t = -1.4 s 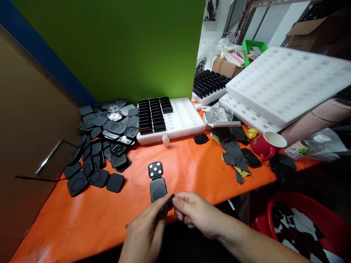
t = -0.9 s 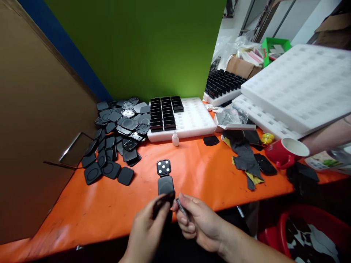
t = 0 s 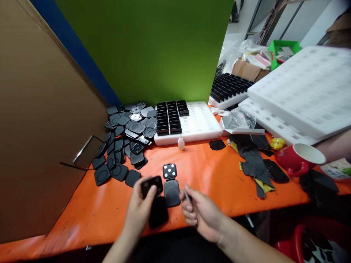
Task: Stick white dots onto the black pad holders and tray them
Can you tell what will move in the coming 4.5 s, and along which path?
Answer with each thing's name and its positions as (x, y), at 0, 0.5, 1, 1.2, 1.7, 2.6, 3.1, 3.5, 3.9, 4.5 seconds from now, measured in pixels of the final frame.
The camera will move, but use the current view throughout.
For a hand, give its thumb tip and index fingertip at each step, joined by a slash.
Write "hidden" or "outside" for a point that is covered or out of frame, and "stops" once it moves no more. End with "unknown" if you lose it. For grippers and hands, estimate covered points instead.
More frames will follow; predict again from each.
black hinged pad holder: (156, 202) (158, 187) stops
black hinged pad holder: (126, 175) (126, 175) (118, 175) (97, 187) (167, 240) (179, 205) (180, 201) (181, 209) (186, 205) (176, 215)
slim metal hand tool: (187, 197) (201, 179) (199, 180) (199, 179) (200, 178) (186, 209) (183, 207) (189, 206) (194, 205) (187, 206)
left hand: (155, 188)/(152, 177) (154, 174)/(153, 162) (129, 179)/(126, 169) (100, 188)/(90, 180) (165, 238)/(170, 229) (180, 228)/(179, 199) (183, 218)/(177, 192) (186, 233)/(183, 200) (182, 235)/(184, 203) (177, 219)/(178, 201)
right hand: (187, 186)/(183, 198) (201, 175)/(198, 182) (200, 177)/(196, 182) (201, 177)/(197, 181) (202, 180)/(197, 179) (178, 209)/(181, 211) (179, 211)/(184, 212) (186, 197)/(183, 206) (189, 206)/(191, 214) (187, 200)/(183, 213)

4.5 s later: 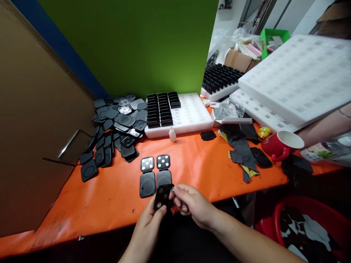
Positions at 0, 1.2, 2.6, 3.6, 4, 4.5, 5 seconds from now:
black hinged pad holder: (164, 202) (168, 219) (188, 191) (185, 167) stops
slim metal hand tool: (174, 192) (184, 219) (248, 213) hidden hidden hidden hidden
grey and yellow cloth: (242, 152) (242, 152) (242, 152) (242, 152) (231, 149) (155, 194) (163, 198)
left hand: (165, 205)/(167, 189) (167, 225)/(173, 212) (192, 185)/(189, 179) (167, 161)/(166, 151) (127, 183)/(132, 174) (139, 178)/(147, 167) (141, 173)/(148, 167)
right hand: (174, 187)/(171, 199) (177, 206)/(175, 214) (252, 215)/(251, 216) (247, 150)/(246, 150) (234, 159)/(237, 160) (138, 198)/(136, 186) (149, 215)/(140, 215)

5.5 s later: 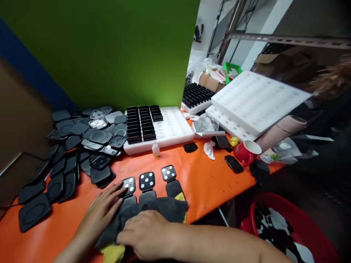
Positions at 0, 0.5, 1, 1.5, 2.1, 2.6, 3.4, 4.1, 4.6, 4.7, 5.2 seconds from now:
black hinged pad holder: (100, 170) (100, 170) (95, 167) (37, 221) (166, 223) (160, 221) (182, 209) (173, 212) (175, 207) stops
slim metal hand tool: hidden hidden hidden hidden hidden hidden (191, 201) (181, 210) (183, 206) (182, 206) (180, 212)
grey and yellow cloth: (145, 218) (206, 154) (217, 157) stops
left hand: (121, 202)/(126, 188) (115, 201)/(118, 188) (106, 177)/(95, 165) (35, 230)/(27, 227) (144, 218)/(163, 218) (165, 219)/(165, 208) (188, 227)/(183, 206) (177, 230)/(172, 200) (178, 226)/(172, 200) (178, 226)/(172, 200) (178, 225)/(169, 199)
right hand: (127, 248)/(121, 242) (213, 159)/(205, 150) (201, 182)/(197, 175) (207, 203)/(202, 200) (178, 191)/(173, 196) (215, 195)/(214, 201) (197, 206)/(190, 205) (178, 213)/(181, 213) (178, 216)/(183, 211) (178, 216)/(183, 211) (178, 216)/(180, 217)

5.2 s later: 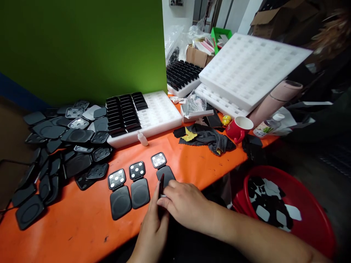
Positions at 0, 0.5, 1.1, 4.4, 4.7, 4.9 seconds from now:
black hinged pad holder: (161, 192) (161, 193) (164, 193) hidden (163, 218) (142, 201)
slim metal hand tool: (164, 197) (165, 199) (166, 203) hidden (178, 221) (169, 210)

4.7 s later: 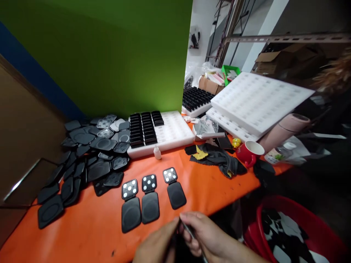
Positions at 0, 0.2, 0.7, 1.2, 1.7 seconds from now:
black hinged pad holder: (174, 189) (174, 189) (174, 189) (174, 189) (167, 184)
black hinged pad holder: (177, 233) (159, 211) (182, 226) (191, 203) (184, 185)
slim metal hand tool: (193, 238) (186, 224) (205, 245) (208, 199) (191, 175)
left hand: (172, 231)/(177, 215) (159, 206)/(158, 196) (179, 240)/(188, 222) (183, 194)/(181, 179) (178, 198)/(178, 182)
right hand: (182, 208)/(181, 225) (179, 205)/(172, 220) (188, 210)/(186, 222) (200, 198)/(201, 206) (187, 176)/(190, 181)

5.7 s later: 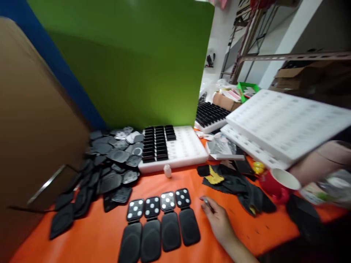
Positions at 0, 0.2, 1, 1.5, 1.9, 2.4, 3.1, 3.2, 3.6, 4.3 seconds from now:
black hinged pad holder: (117, 181) (117, 181) (95, 185) (121, 249) (156, 245) (155, 246) (156, 247) (155, 248) outside outside
slim metal hand tool: (208, 205) (206, 206) (206, 204) (210, 200) (161, 238) (163, 260) (160, 262) outside outside outside
right hand: (202, 206)/(199, 200) (201, 207)/(199, 201) (201, 206)/(199, 199) (208, 204)/(204, 199) (165, 240)/(163, 243) (153, 260)/(157, 262) outside outside outside outside

